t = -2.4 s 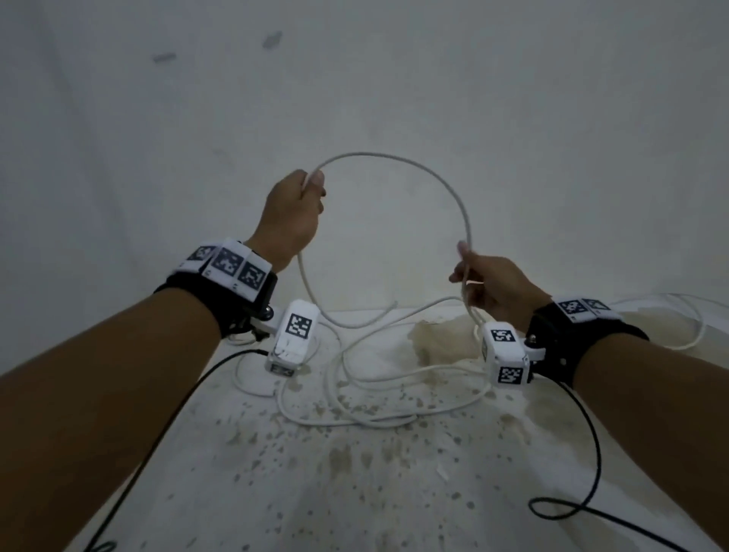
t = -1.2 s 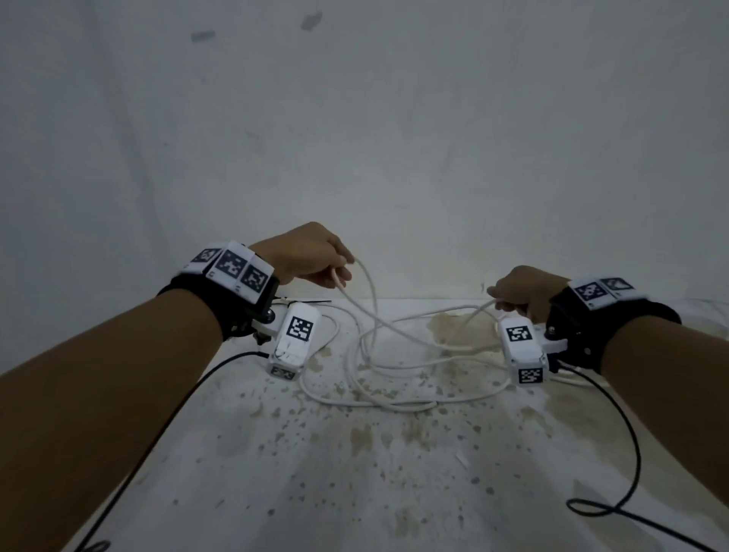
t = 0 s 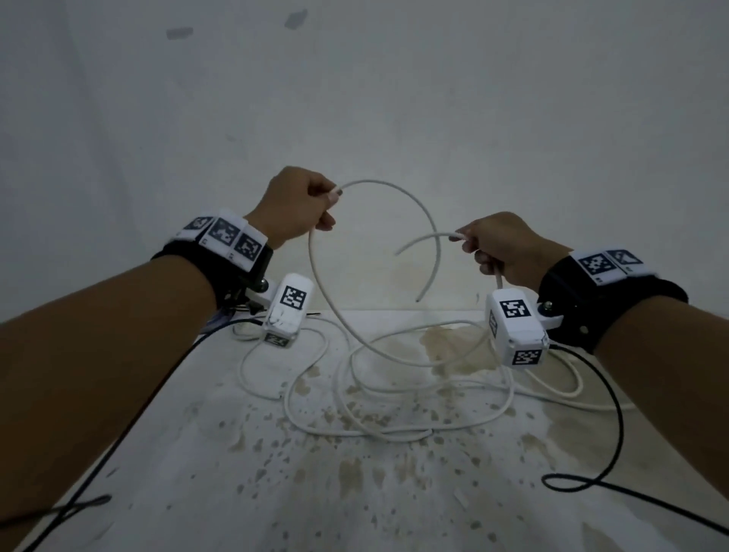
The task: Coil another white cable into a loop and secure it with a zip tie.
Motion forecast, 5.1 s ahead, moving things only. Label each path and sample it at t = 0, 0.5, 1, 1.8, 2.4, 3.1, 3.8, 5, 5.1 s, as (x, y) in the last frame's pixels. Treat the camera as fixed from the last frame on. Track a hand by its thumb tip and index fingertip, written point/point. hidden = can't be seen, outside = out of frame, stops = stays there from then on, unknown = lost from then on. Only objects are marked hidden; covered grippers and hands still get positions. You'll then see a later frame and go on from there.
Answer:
white cable: (353, 333) (441, 354) (391, 345) (382, 340) (383, 353) (382, 339) (383, 333) (387, 339) (388, 339)
left hand: (335, 193)/(337, 196) (398, 348)/(385, 397) (317, 314)/(327, 312) (368, 257)/(379, 266) (369, 256)/(383, 262) (376, 253)/(384, 260) (361, 246)/(372, 263) (374, 248)/(383, 270) (378, 249)/(381, 277)
right hand: (466, 232)/(453, 245) (488, 265)/(472, 258) (475, 276)/(459, 294) (420, 240)/(408, 263) (398, 263)/(384, 263) (394, 260)/(386, 265) (400, 259)/(389, 264) (391, 258)/(384, 280) (382, 261)/(382, 281)

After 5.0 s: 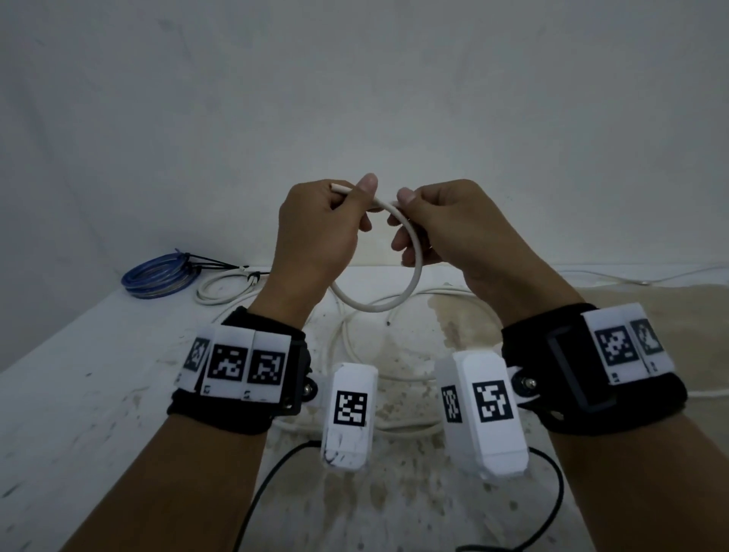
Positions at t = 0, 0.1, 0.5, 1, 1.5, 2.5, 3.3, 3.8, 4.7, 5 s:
white cable: (390, 305) (391, 306) (397, 308) (398, 308) (399, 298) (614, 124) (458, 244) (418, 257) (431, 249) (427, 243)
left hand: (370, 170)/(384, 206) (377, 171)/(382, 215) (391, 177)/(389, 223) (390, 180)/(392, 218) (386, 173)/(390, 213) (517, 173)/(542, 147) (411, 141)/(439, 126) (397, 101)/(430, 113) (424, 64)/(426, 122) (416, 49)/(394, 126)
right hand: (396, 187)/(386, 220) (382, 191)/(383, 223) (390, 198)/(390, 235) (390, 196)/(390, 235) (401, 191)/(396, 229) outside (531, 124)/(524, 160) (461, 132)/(457, 171) (513, 80)/(500, 142) (464, 96)/(465, 129)

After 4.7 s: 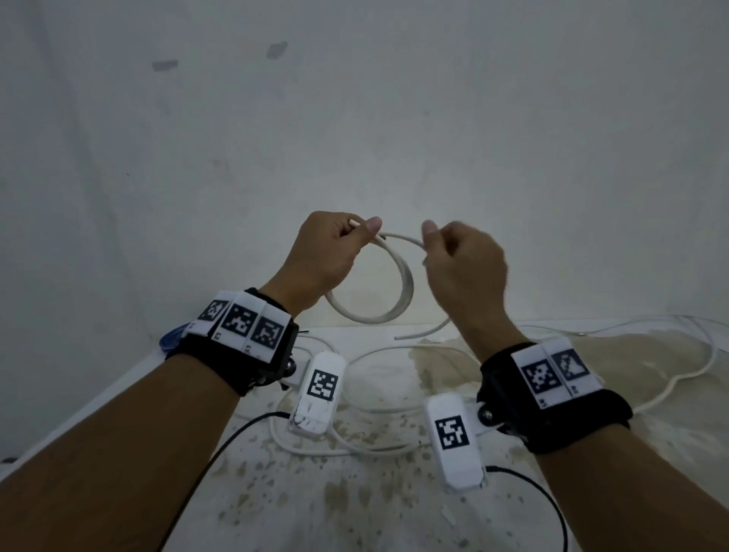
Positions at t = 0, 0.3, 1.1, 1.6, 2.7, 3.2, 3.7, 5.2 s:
white cable: (390, 314) (388, 311) (388, 316) (389, 300) (381, 322) (374, 330) (364, 340) (380, 364)
left hand: (378, 217)/(381, 245) (373, 210)/(365, 244) (370, 209)/(382, 231) (369, 224)/(349, 235) (345, 243)/(362, 248) (346, 234)/(357, 245) (357, 245)/(373, 244) (376, 270)/(378, 283)
right hand: (427, 222)/(428, 251) (403, 228)/(406, 244) (398, 250)/(370, 268) (431, 222)/(425, 250) (430, 248)/(420, 277) (411, 259)/(404, 288) (391, 271)/(389, 298) (393, 275)/(381, 299)

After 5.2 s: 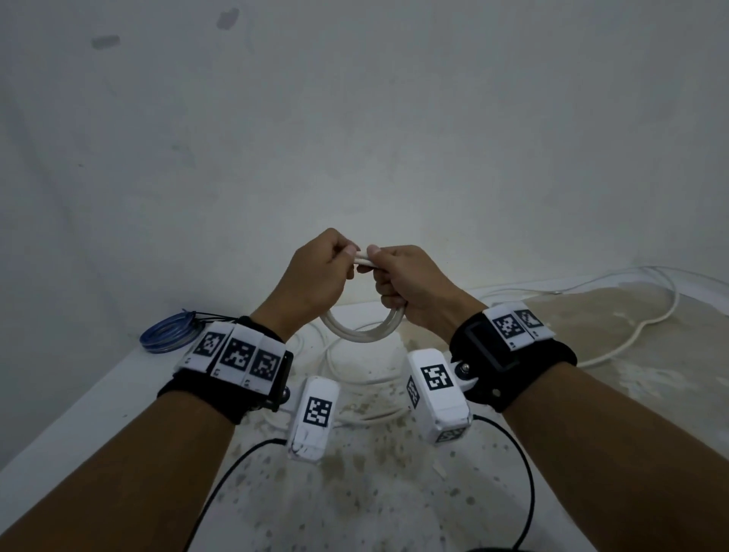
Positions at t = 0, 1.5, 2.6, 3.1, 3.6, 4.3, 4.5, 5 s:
white cable: (364, 336) (514, 374) (621, 430) (598, 414) (407, 361) (369, 349) (360, 346) (345, 337)
black zip tie: hidden outside outside outside (402, 263) (358, 284) (346, 283) (333, 252)
left hand: (352, 243)/(356, 256) (515, 266)/(514, 288) (623, 293)/(617, 323) (594, 282)/(589, 310) (388, 262)/(386, 284) (353, 266)/(357, 287) (343, 263)/(347, 285) (324, 261)/(331, 283)
right hand: (370, 246)/(360, 272) (538, 266)/(533, 294) outside outside (407, 236)/(405, 241) (357, 256)/(353, 269) (353, 252)/(348, 253) (327, 256)/(331, 271)

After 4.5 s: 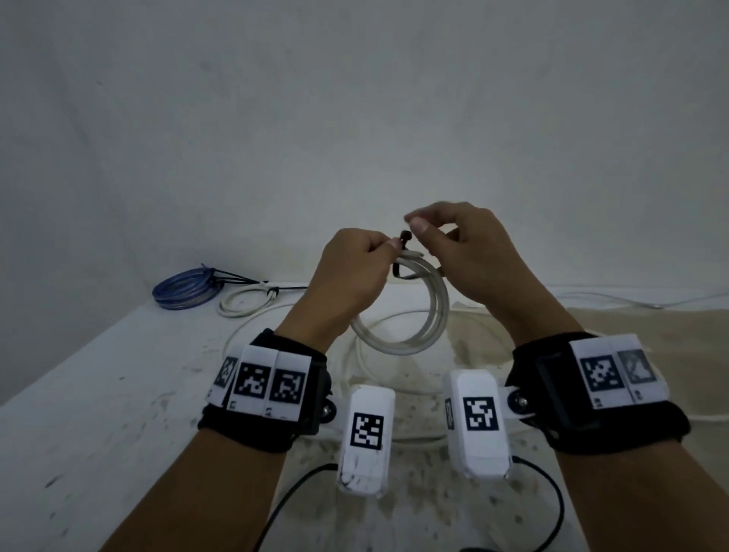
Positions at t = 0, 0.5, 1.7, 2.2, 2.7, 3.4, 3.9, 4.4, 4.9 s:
white cable: (404, 347) (386, 333) (389, 331) (386, 332) (386, 332) (384, 334) (377, 334) (379, 340) (372, 337)
black zip tie: (398, 262) (389, 216) (389, 246) (393, 254) (393, 260) (390, 261) (407, 265) (413, 278) (397, 269)
left hand: (396, 233)/(396, 264) (372, 228)/(377, 259) (367, 216)/(379, 242) (366, 219)/(380, 240) (365, 220)/(370, 245) (363, 220)/(364, 248) (385, 230)/(391, 247) (404, 244)/(405, 261) (387, 233)/(399, 249)
right hand: (412, 221)/(405, 222) (378, 220)/(381, 242) (396, 202)/(386, 181) (397, 205)/(387, 198) (386, 220)/(381, 213) (389, 219)/(384, 214) (404, 226)/(404, 231) (403, 235)/(413, 235) (386, 225)/(395, 237)

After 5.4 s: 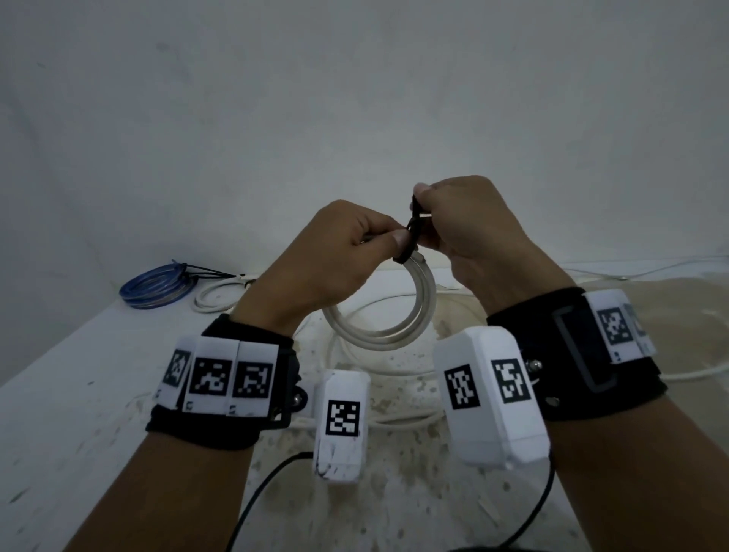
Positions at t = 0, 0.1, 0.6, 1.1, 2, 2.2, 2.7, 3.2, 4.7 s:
white cable: (384, 340) (383, 339) (403, 344) (409, 347) (405, 349) (398, 331) (371, 288) (366, 295) (392, 353)
black zip tie: (411, 233) (408, 230) (417, 212) (423, 217) (417, 213) (398, 216) (345, 170) (342, 180) (402, 224)
left hand: (407, 231)/(418, 251) (402, 224)/(413, 247) (401, 218)/(406, 262) (404, 217)/(430, 238) (403, 222)/(407, 246) (385, 204)/(395, 225) (328, 164)/(347, 175) (325, 176)/(345, 191) (391, 234)/(394, 260)
right hand: (417, 193)/(410, 204) (408, 189)/(403, 207) (415, 173)/(418, 202) (418, 177)/(426, 206) (405, 205)/(420, 217) (403, 186)/(399, 220) (400, 169)/(381, 202) (389, 184)/(376, 216) (391, 213)/(388, 235)

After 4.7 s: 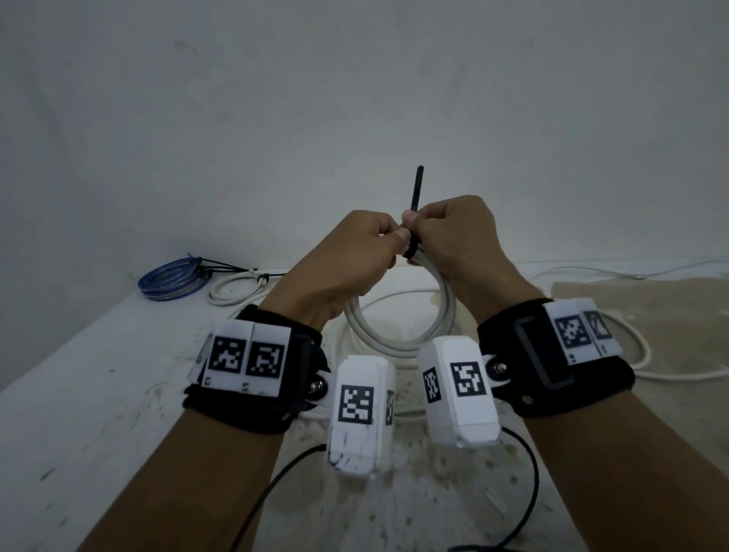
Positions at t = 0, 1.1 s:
white cable: (402, 347) (324, 341)
black zip tie: (413, 221) (329, 225)
left hand: (403, 230)/(406, 256) (316, 219)/(322, 227)
right hand: (403, 209)/(400, 231) (318, 227)/(317, 245)

